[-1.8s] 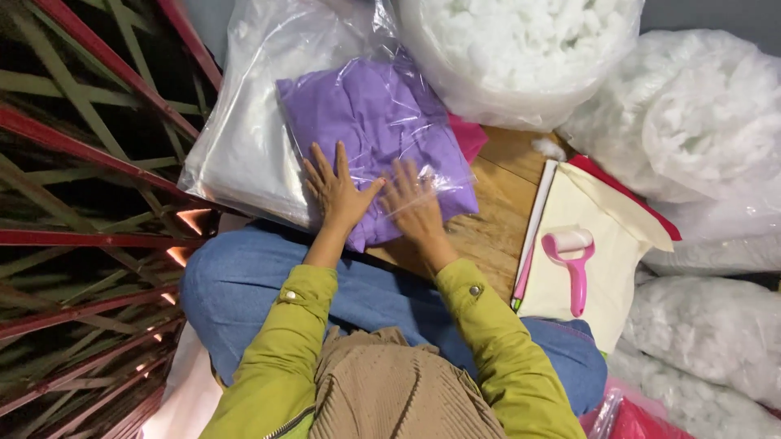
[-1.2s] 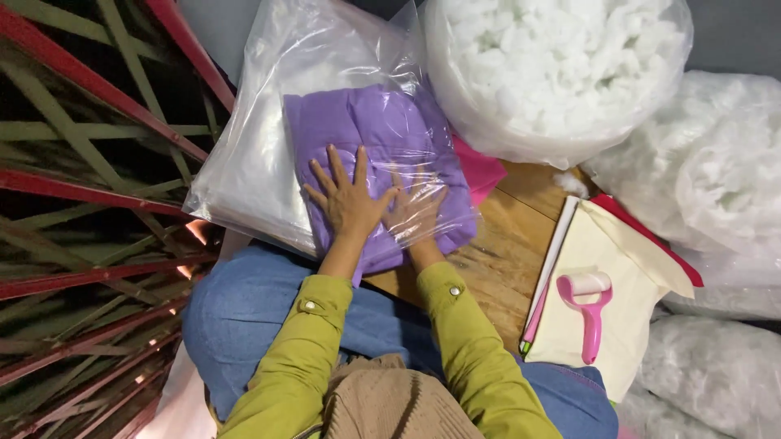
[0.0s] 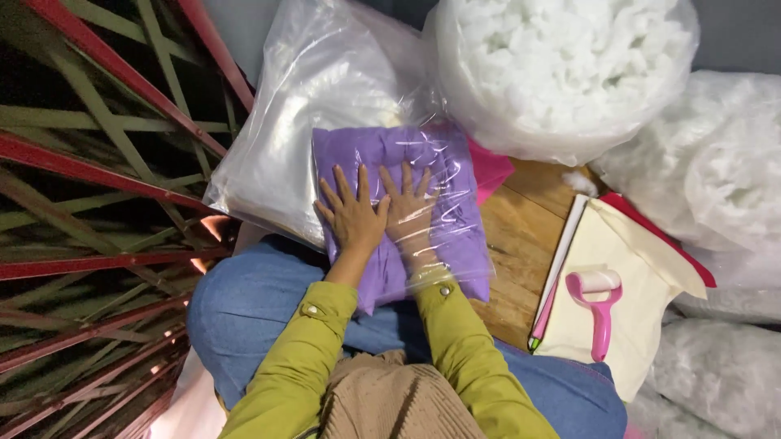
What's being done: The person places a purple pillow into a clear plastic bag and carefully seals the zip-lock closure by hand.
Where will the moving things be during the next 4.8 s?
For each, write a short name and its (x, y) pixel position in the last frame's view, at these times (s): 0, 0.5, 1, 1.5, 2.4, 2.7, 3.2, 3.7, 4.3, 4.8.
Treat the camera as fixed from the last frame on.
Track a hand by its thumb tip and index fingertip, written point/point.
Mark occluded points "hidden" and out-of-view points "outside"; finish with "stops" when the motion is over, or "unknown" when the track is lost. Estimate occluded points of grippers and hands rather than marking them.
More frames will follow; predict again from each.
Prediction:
purple pillow: (400, 210) (406, 190) (404, 211) (401, 185) (403, 178) (396, 162) (396, 177) (391, 182) (484, 244) (587, 242)
clear zip-lock bag: (403, 207) (406, 193) (406, 217) (404, 192) (406, 189) (398, 174) (397, 185) (392, 189) (493, 244) (597, 233)
left hand: (388, 198)/(361, 167) (393, 201)/(366, 168) (387, 177)/(354, 150) (394, 187)/(361, 153) (398, 197)/(370, 161) (401, 206)/(378, 168) (400, 222)/(387, 186) (418, 239)/(406, 204) (503, 228)/(512, 199) (517, 238)/(520, 140)
right hand: (382, 196)/(378, 168) (387, 173)/(396, 142) (402, 189)/(404, 175) (398, 153)/(422, 129) (384, 223)/(394, 195) (422, 215)/(444, 186) (414, 252)/(414, 225) (452, 246)/(472, 241) (551, 284)/(692, 240) (624, 285)/(674, 269)

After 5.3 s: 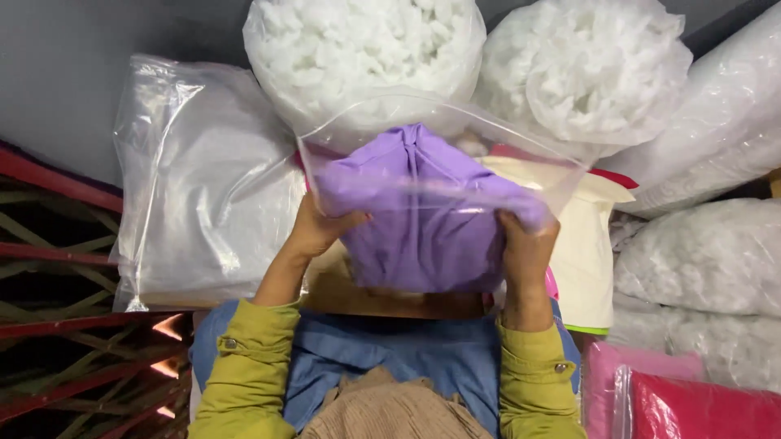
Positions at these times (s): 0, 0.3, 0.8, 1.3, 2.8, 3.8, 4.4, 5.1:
purple pillow: (425, 210) (414, 214) (408, 224) (422, 279) (443, 333) (450, 289) (428, 306) (433, 342)
clear zip-lock bag: (430, 193) (419, 199) (410, 210) (426, 268) (443, 337) (450, 291) (428, 306) (438, 328)
left hand: (373, 222)/(358, 185) (361, 214)/(341, 186) (351, 213)/(331, 192) (351, 351)/(337, 234) (332, 301)/(331, 299) (356, 326)/(370, 291) (320, 272)/(318, 264) (338, 306)/(327, 304)
right hand: (491, 210)/(508, 199) (486, 210)/(500, 205) (470, 230)/(485, 206) (494, 283)/(517, 250) (574, 318)/(565, 309) (560, 289)/(577, 271) (550, 315)/(555, 312) (572, 333)/(571, 303)

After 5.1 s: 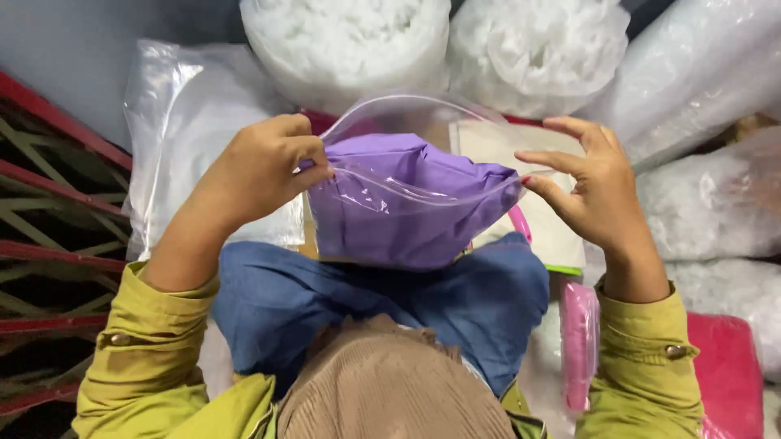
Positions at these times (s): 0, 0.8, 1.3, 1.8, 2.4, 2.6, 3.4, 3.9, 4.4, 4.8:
purple pillow: (409, 199) (422, 184) (439, 200) (431, 127) (404, 194) (393, 168) (416, 199) (421, 163) (417, 121) (390, 190)
clear zip-lock bag: (412, 185) (422, 186) (439, 200) (439, 127) (404, 194) (404, 160) (419, 189) (426, 150) (426, 113) (390, 199)
left hand: (327, 170)/(317, 167) (327, 174)/(325, 155) (389, 202)/(382, 200) (349, 127)/(354, 120) (331, 143)/(332, 143) (322, 127)/(329, 132) (371, 208)/(366, 186) (357, 142)/(344, 121) (323, 80)/(315, 65) (329, 269)/(336, 241)
right hand: (525, 184)/(521, 156) (522, 163)/(506, 172) (539, 216)/(531, 204) (562, 138)/(563, 148) (490, 207)/(492, 199) (479, 196)/(488, 183) (493, 185)/(506, 177) (517, 140)/(526, 141) (570, 82)/(560, 58) (446, 258)/(438, 245)

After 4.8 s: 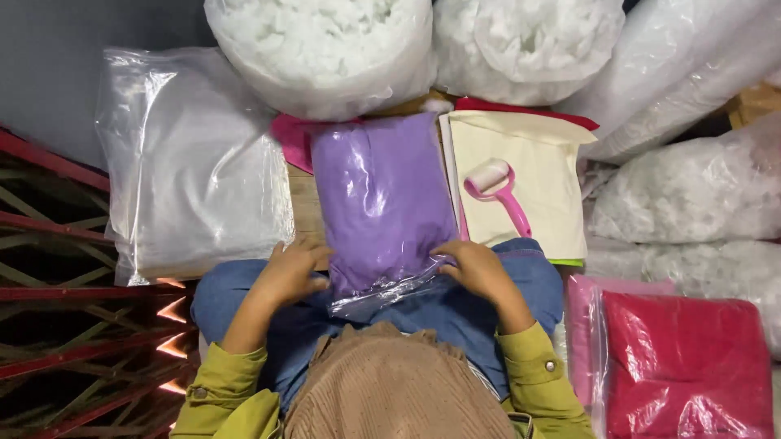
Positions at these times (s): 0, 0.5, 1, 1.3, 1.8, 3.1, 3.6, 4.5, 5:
purple pillow: (383, 201) (383, 202) (379, 213) (383, 218) (385, 215) (368, 202) (405, 194) (384, 183) (392, 206)
clear zip-lock bag: (383, 211) (383, 209) (380, 220) (384, 226) (385, 221) (368, 208) (403, 201) (383, 187) (392, 214)
left hand: (325, 286)/(331, 256) (380, 215)/(367, 190) (375, 190)/(356, 172) (377, 190)/(358, 169) (370, 174)/(350, 151) (360, 234)/(354, 213) (363, 223)/(368, 196) (379, 192)/(360, 161) (383, 181)/(363, 161)
right hand: (444, 269)/(435, 255) (394, 205)/(400, 177) (386, 181)/(396, 156) (387, 183)/(392, 162) (396, 161)/(403, 140) (390, 261)/(398, 220) (428, 240)/(415, 226) (389, 180)/(397, 150) (390, 172)/(397, 151)

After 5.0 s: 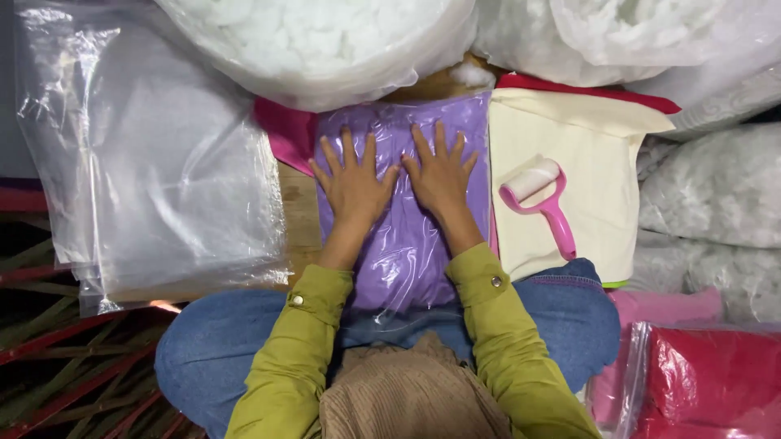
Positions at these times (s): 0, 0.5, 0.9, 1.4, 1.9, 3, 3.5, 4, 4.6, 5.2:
purple pillow: (404, 201) (403, 210) (398, 204) (402, 192) (423, 205) (439, 330) (476, 281) (432, 409) (421, 366) (414, 384)
clear zip-lock bag: (404, 211) (403, 215) (397, 209) (402, 196) (422, 208) (450, 328) (478, 294) (434, 403) (430, 365) (421, 382)
left hand: (395, 170)/(370, 139) (395, 199)/(369, 159) (394, 231)/(374, 187) (415, 295)/(396, 243) (356, 238)/(380, 202) (263, 307)/(258, 298) unknown
right hand: (405, 158)/(415, 128) (426, 182)/(438, 147) (420, 224)/(432, 188) (418, 278)/(409, 239) (418, 294)/(433, 285) (635, 294)/(642, 282) (757, 340)/(768, 332) (664, 416)/(666, 407) (682, 367)/(683, 367) (533, 376)/(549, 375)

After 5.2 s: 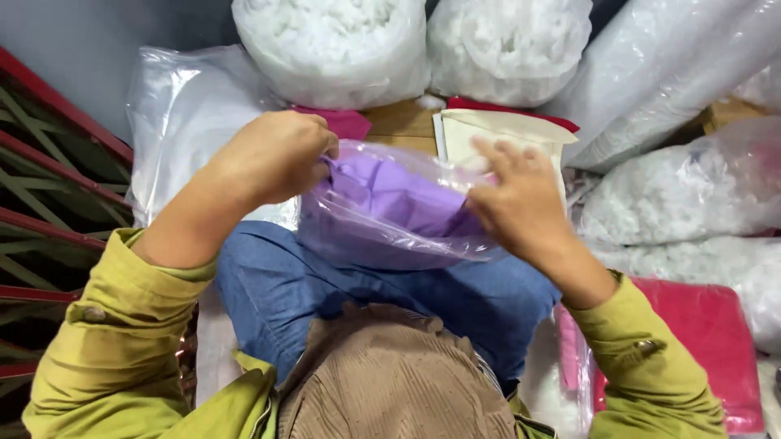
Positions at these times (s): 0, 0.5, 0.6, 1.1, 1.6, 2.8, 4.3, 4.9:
purple pillow: (390, 207) (408, 189) (417, 161) (403, 155) (404, 169) (398, 102) (417, 81) (416, 81)
clear zip-lock bag: (395, 205) (410, 181) (417, 156) (407, 149) (406, 159) (409, 88) (424, 79) (423, 79)
left hand: (318, 170)/(314, 158) (300, 154)/(324, 149) (293, 142)/(321, 129) (291, 132)/(308, 131) (320, 177)/(318, 99) (326, 64)/(327, 55) (388, 137)/(383, 120) (385, 134)/(380, 125)
right hand: (469, 195)/(479, 193) (508, 149)/(514, 151) (524, 135)/(523, 131) (515, 127)/(521, 130) (488, 151)/(495, 161) (533, 73)/(557, 32) (403, 132)/(406, 123) (399, 138)/(400, 127)

